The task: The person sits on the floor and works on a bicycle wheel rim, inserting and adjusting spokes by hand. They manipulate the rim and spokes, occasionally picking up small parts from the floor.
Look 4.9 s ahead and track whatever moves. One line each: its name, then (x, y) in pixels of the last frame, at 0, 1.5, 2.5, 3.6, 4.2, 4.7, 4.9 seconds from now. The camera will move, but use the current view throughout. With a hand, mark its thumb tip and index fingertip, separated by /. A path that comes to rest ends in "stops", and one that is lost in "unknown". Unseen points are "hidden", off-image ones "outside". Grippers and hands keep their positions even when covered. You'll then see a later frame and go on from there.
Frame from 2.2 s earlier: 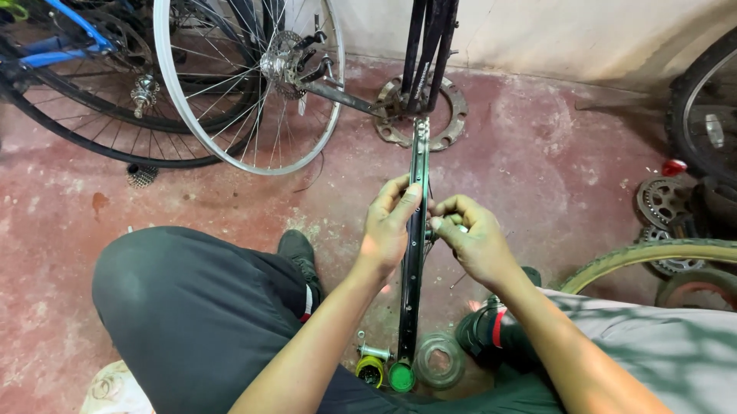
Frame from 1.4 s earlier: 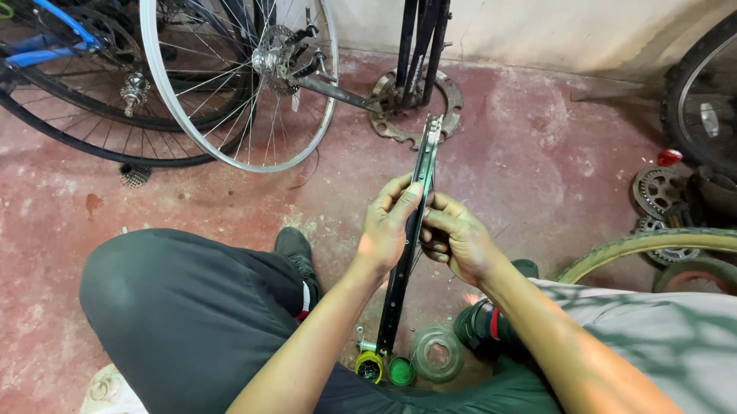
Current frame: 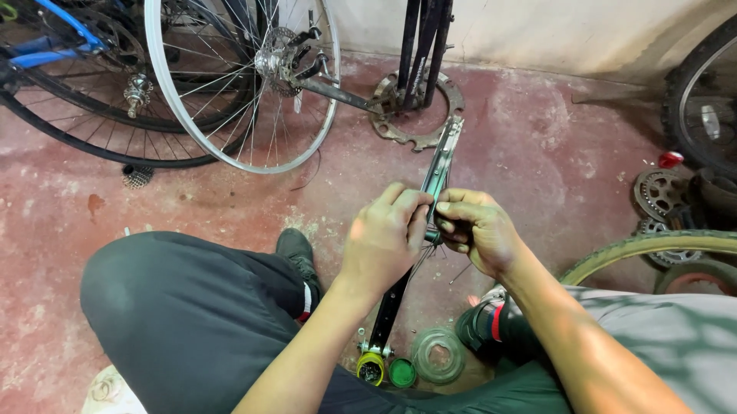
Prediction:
black spoked bicycle wheel: (417, 233) (388, 162) (390, 152) (383, 163) stops
left hand: (424, 210)/(432, 204) (385, 158)/(390, 166) (391, 153)/(395, 163) (390, 160)/(393, 166) (388, 161)/(393, 167) (385, 162)/(390, 168) (396, 162)/(399, 165)
right hand: (443, 203)/(434, 207) (416, 290)/(413, 286) (432, 267)/(435, 261) (424, 284)/(426, 286) (394, 332)/(396, 333) stops

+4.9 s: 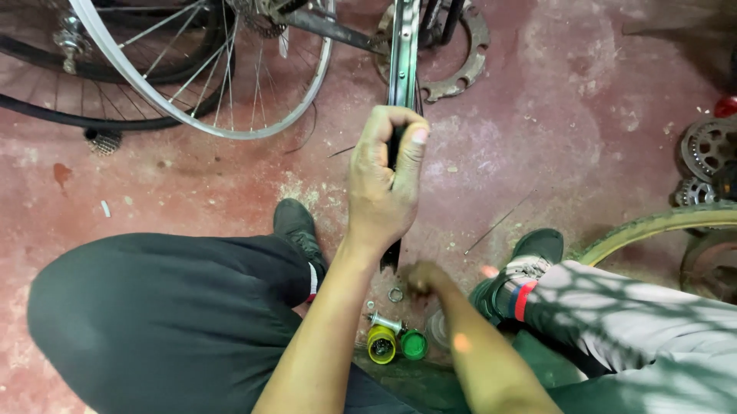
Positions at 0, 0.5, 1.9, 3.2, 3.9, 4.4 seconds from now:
black spoked bicycle wheel: (401, 129) (411, 137) (412, 162) (404, 227) (438, 221) (441, 219)
left hand: (420, 129)/(423, 130) (472, 150)/(471, 138) (435, 179)/(409, 159) (418, 267)/(406, 212) (470, 223)/(442, 187) (471, 220)/(442, 177)
right hand: (405, 296)/(412, 295) (491, 89)/(447, 134) (427, 129)/(430, 112) (412, 216)/(402, 197) (453, 187)/(454, 184) (454, 195)/(456, 185)

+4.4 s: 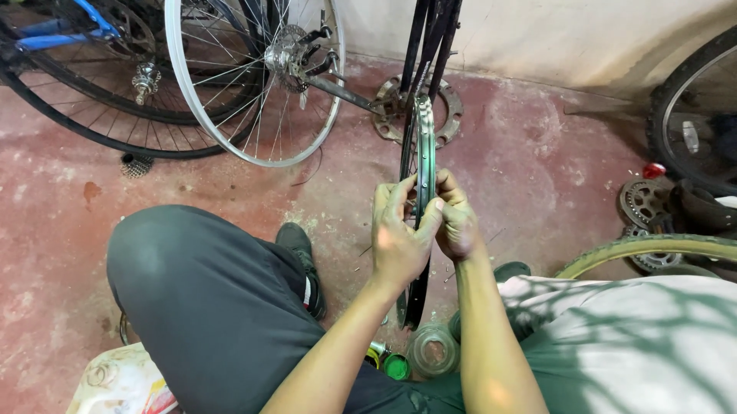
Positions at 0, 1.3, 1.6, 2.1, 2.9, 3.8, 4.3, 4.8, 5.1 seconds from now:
left hand: (439, 205)/(420, 177) (415, 192)/(425, 180) (425, 194)/(427, 191) (427, 193)/(428, 188) (429, 195)/(427, 195) (418, 194)/(416, 185) (413, 196)/(408, 196) (426, 199)/(425, 198) (431, 201)/(429, 199)
right hand: (428, 196)/(430, 190) (430, 189)/(430, 189) (425, 194)/(427, 195) (425, 194)/(428, 195) (419, 202)/(427, 203) (427, 193)/(432, 191) (430, 209)/(423, 223) (461, 197)/(449, 203) (448, 186)/(439, 193)

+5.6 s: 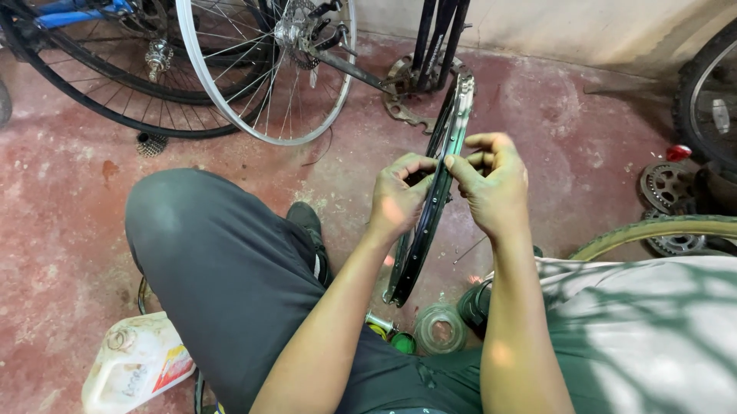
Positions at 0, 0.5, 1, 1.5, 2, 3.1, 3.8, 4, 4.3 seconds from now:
black spoked bicycle wheel: (433, 190) (432, 192) (418, 161) (416, 137) (426, 146) (427, 160) (430, 157) stops
left hand: (443, 177)/(446, 170) (441, 176)/(444, 170) (449, 181)/(437, 176) (449, 183)/(440, 200) (453, 200)/(443, 206) (434, 163)/(418, 155) (425, 152)/(424, 133) stops
right hand: (451, 160)/(464, 150) (447, 173)/(447, 169) (502, 167)/(504, 163) (450, 242)/(450, 237) (468, 202)/(467, 203) (428, 157)/(430, 151) (420, 162)/(428, 148) (422, 159)/(425, 156) (418, 156)/(434, 150)

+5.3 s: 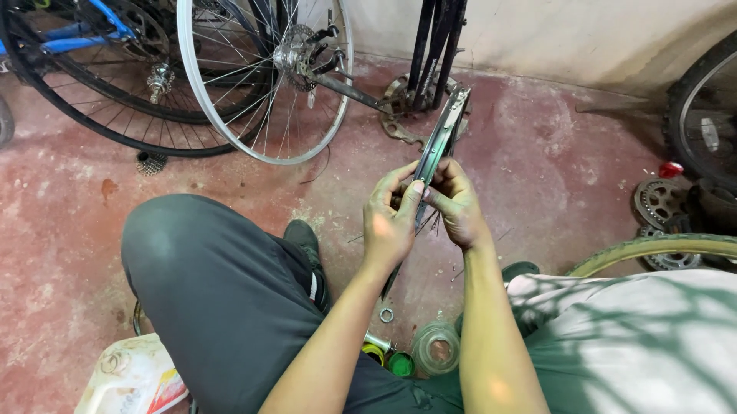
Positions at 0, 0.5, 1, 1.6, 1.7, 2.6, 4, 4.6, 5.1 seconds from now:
black spoked bicycle wheel: (425, 190) (424, 189) (425, 189) (427, 190) (427, 191) (422, 194) (411, 193) (430, 161) (442, 157)
left hand: (422, 184)/(420, 164) (423, 183)/(421, 164) (422, 183)/(420, 164) (425, 184)/(423, 165) (424, 183)/(424, 166) (406, 180)/(417, 181) (393, 175)/(406, 179) (332, 150)/(354, 147) (323, 150)/(349, 146)
right hand: (414, 188)/(425, 178) (415, 189)/(422, 175) (418, 187)/(420, 177) (423, 185)/(422, 171) (429, 185)/(431, 170) (446, 206)/(441, 193) (446, 202)/(453, 194) (465, 191)/(475, 162) (476, 189)/(483, 161)

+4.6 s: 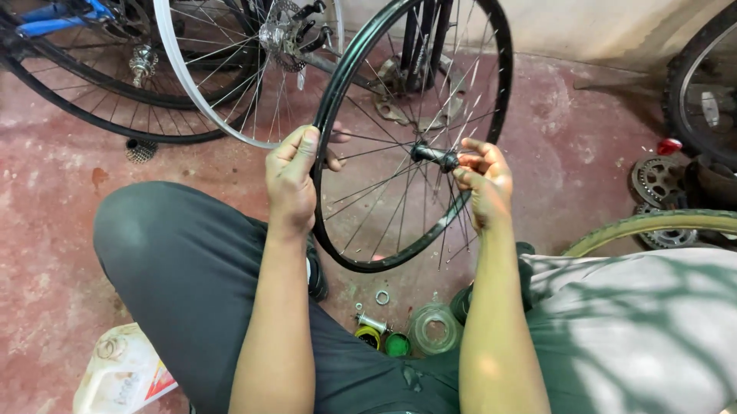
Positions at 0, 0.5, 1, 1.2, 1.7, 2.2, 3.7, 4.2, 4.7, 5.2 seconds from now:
black spoked bicycle wheel: (417, 140) (429, 136) (426, 137) (411, 155) (407, 172) (420, 177) (419, 178) stops
left hand: (312, 129)/(335, 126) (303, 129)/(330, 125) (324, 135)/(343, 134) (380, 157)/(388, 164) (390, 166)/(403, 162) (429, 182)/(424, 162) (422, 171)/(420, 158) (419, 168)/(425, 161) (425, 181)/(427, 167) (426, 179)/(422, 175)
right hand: (456, 172)/(466, 142) (467, 170)/(474, 141) (460, 170)/(467, 143) (439, 173)/(450, 153) (412, 175)/(413, 166) (428, 173)/(435, 165) (423, 174)/(419, 155) (429, 168)/(439, 164) (440, 169)/(441, 161) (439, 169)/(440, 171)

